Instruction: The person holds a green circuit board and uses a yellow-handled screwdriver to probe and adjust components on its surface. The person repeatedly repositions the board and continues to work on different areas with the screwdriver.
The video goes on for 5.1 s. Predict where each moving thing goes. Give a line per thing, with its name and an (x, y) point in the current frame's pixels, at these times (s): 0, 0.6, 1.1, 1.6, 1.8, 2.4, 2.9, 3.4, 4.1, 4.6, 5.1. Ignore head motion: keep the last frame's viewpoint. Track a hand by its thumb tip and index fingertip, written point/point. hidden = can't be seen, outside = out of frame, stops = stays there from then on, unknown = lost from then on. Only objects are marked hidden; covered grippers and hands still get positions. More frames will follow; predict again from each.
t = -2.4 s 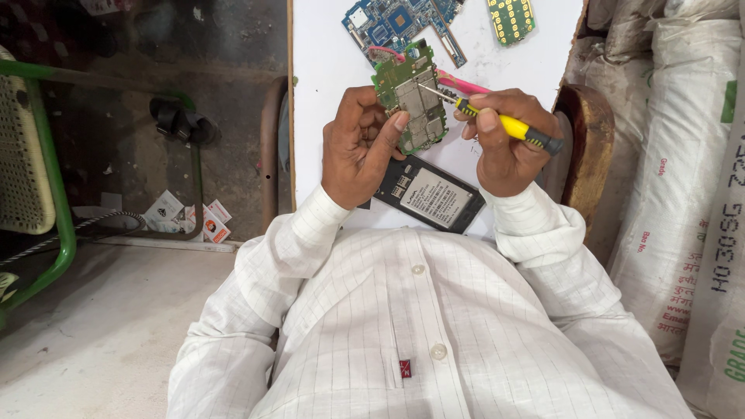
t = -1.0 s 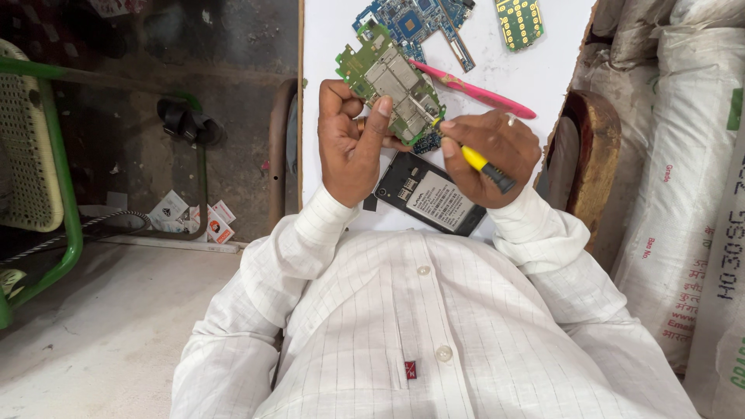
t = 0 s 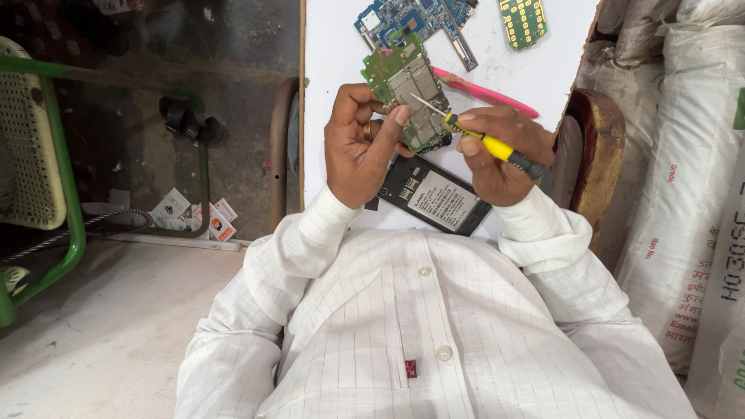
green circuit board with metal shields: (409, 93) (413, 99) (413, 101) (411, 106) (410, 106) (408, 101) (405, 100) (404, 101) (401, 96) (378, 78) (373, 75)
yellow-handled screwdriver: (480, 137) (477, 129) (496, 119) (492, 126) (480, 131) (474, 131) (476, 131) (505, 101) (464, 129) (465, 138) (471, 132)
left hand: (400, 111)/(388, 95) (402, 116)/(393, 98) (400, 116)/(396, 87) (397, 116)/(396, 81) (397, 116)/(395, 82) (393, 113)/(389, 80) (392, 112)/(386, 81) (390, 114)/(386, 81) (390, 107)/(381, 80) (371, 98)/(352, 72) (367, 96)/(339, 66)
right hand: (463, 137)/(466, 119) (466, 129)/(464, 114) (488, 117)/(482, 106) (480, 126)/(481, 112) (464, 126)/(470, 114) (457, 124)/(462, 115) (461, 123)/(464, 114) (504, 97)/(501, 94) (449, 128)/(455, 114) (451, 132)/(455, 125) (456, 127)/(458, 120)

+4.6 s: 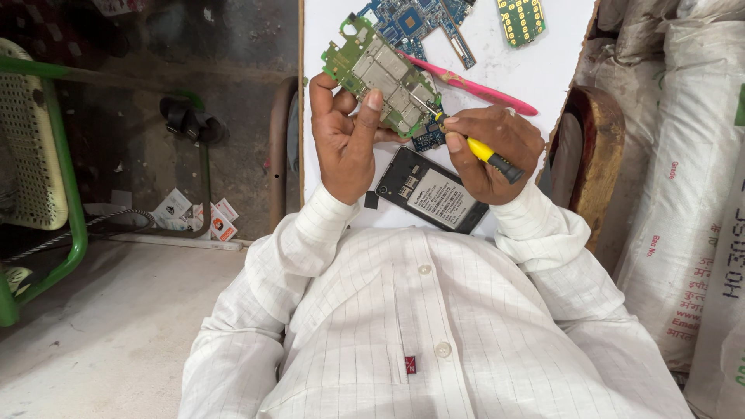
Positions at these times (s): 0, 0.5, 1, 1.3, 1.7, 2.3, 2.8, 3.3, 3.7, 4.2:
green circuit board with metal shields: (380, 77) (375, 74) (376, 73) (383, 77) (371, 71) (383, 68) (386, 74) (393, 71) (394, 69) (397, 66)
yellow-handled screwdriver: (466, 137) (472, 132) (488, 124) (499, 118) (487, 128) (482, 100) (476, 105) (481, 100) stops
left hand: (373, 97)/(354, 70) (369, 94)/(341, 64) (368, 94)/(344, 65) (374, 98)/(349, 72) (363, 90)/(339, 62) (374, 90)/(346, 56) (382, 96)/(314, 32) (394, 106)/(319, 35) (402, 117)/(319, 37) (406, 116)/(323, 34)
right hand: (452, 131)/(456, 124) (457, 127)/(459, 120) (476, 117)/(474, 115) (492, 108)/(489, 110) (476, 119)/(478, 118) (467, 109)/(473, 84) (448, 118)/(465, 91) (450, 118)/(474, 79) (452, 114)/(475, 77) (455, 113)/(478, 75)

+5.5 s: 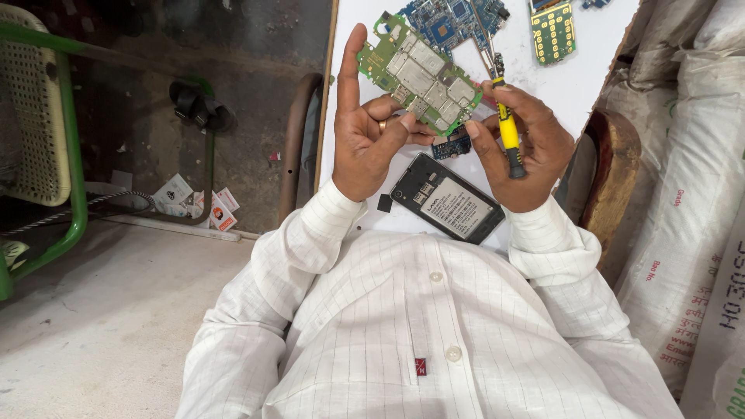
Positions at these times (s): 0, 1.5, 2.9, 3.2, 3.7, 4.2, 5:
green circuit board with metal shields: (419, 73) (419, 62) (422, 70) (423, 76) (422, 82) (423, 86) (423, 89)
yellow-handled screwdriver: (504, 107) (494, 95) (498, 105) (490, 101) (483, 107) stops
left hand: (409, 117)/(353, 38) (408, 97)/(362, 17) (412, 99)/(365, 17) (414, 103)/(375, 23) (416, 104)/(383, 30) (417, 106)/(386, 32) (414, 114)/(370, 39)
right hand: (472, 124)/(499, 90) (465, 109)/(486, 72) (471, 111)/(494, 80) (465, 112)/(481, 78) (462, 115)/(472, 86) (459, 116)/(469, 86) (450, 136)/(473, 87)

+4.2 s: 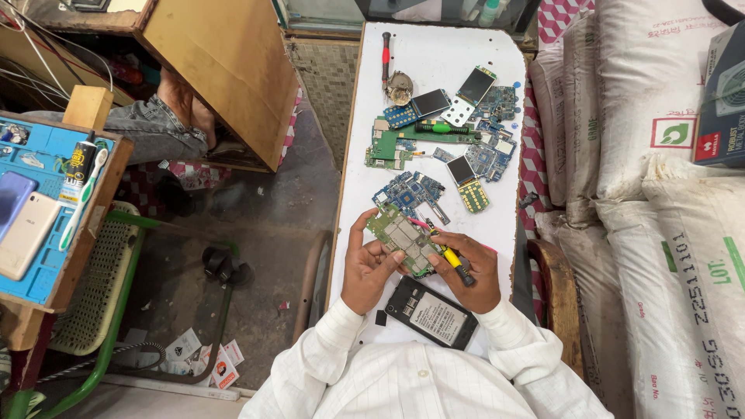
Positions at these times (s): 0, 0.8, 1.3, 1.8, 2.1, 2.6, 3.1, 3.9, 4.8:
green circuit board with metal shields: (403, 240) (403, 241) (400, 240) (405, 239) (403, 239) (403, 238) (401, 236) (387, 232) (391, 235)
yellow-handled screwdriver: (446, 250) (447, 253) (444, 249) (450, 250) (448, 253) (447, 253) (449, 254) (473, 247) (454, 273)
left hand: (400, 253)/(375, 209) (398, 259)/(364, 214) (400, 259)/(360, 215) (404, 262)/(366, 214) (403, 262)/(363, 214) (399, 262)/(359, 213) (399, 261)/(363, 214) (390, 250)/(357, 223) (397, 253)/(368, 232)
right hand: (431, 258)/(435, 237) (427, 272)/(437, 238) (418, 285)/(436, 235) (421, 286)/(442, 237) (419, 286)/(441, 240) (418, 288)/(441, 241) (417, 288)/(440, 241) (459, 255)/(469, 235) (441, 271)/(446, 261)

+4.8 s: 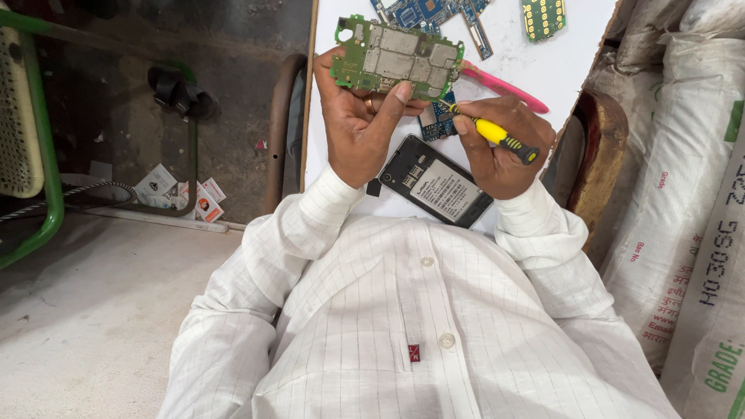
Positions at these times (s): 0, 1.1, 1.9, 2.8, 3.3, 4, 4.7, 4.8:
green circuit board with metal shields: (397, 58) (418, 78) (422, 85) (444, 102) (443, 106) (442, 95) (421, 83) (420, 81)
yellow-handled screwdriver: (478, 123) (512, 115) (514, 111) (508, 116) (503, 125) (483, 129) (495, 148) (511, 136)
left hand: (402, 87)/(362, 50) (402, 95)/(412, 71) (403, 96)/(412, 62) (426, 122)/(434, 88) (422, 112)/(423, 83) (422, 111)/(424, 77) (408, 98)/(411, 66) (404, 93)/(407, 62)
right hand: (460, 119)/(471, 105) (500, 117)/(510, 97) (501, 110)/(510, 93) (491, 111)/(499, 98) (486, 120)/(498, 108) (466, 123)/(476, 106) (477, 135)/(490, 118) (489, 131)/(501, 113)

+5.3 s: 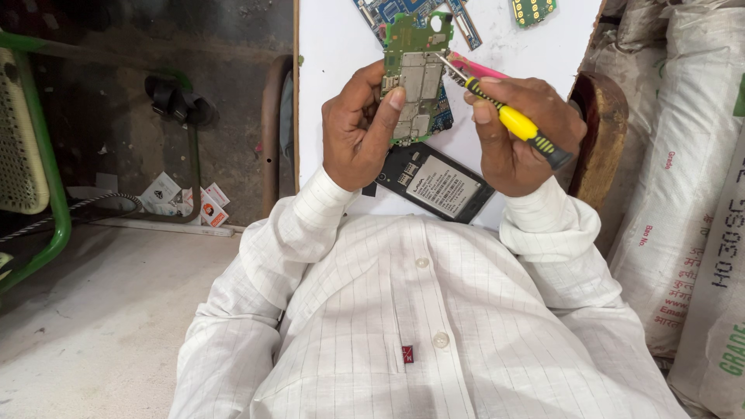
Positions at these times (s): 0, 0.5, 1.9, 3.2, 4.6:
green circuit board with metal shields: (416, 78) (434, 90) (399, 51) (416, 66) (415, 66)
yellow-handled screwdriver: (501, 109) (498, 100) (496, 105) (487, 111) (476, 130)
left hand: (398, 93)/(402, 63) (415, 110)/(417, 74) (383, 85)/(368, 30) (405, 96)/(396, 54) (403, 94)/(392, 47)
right hand: (479, 102)/(489, 85) (474, 90)/(482, 77) (486, 109)/(489, 82) (473, 106)/(477, 89) (457, 127)/(464, 104)

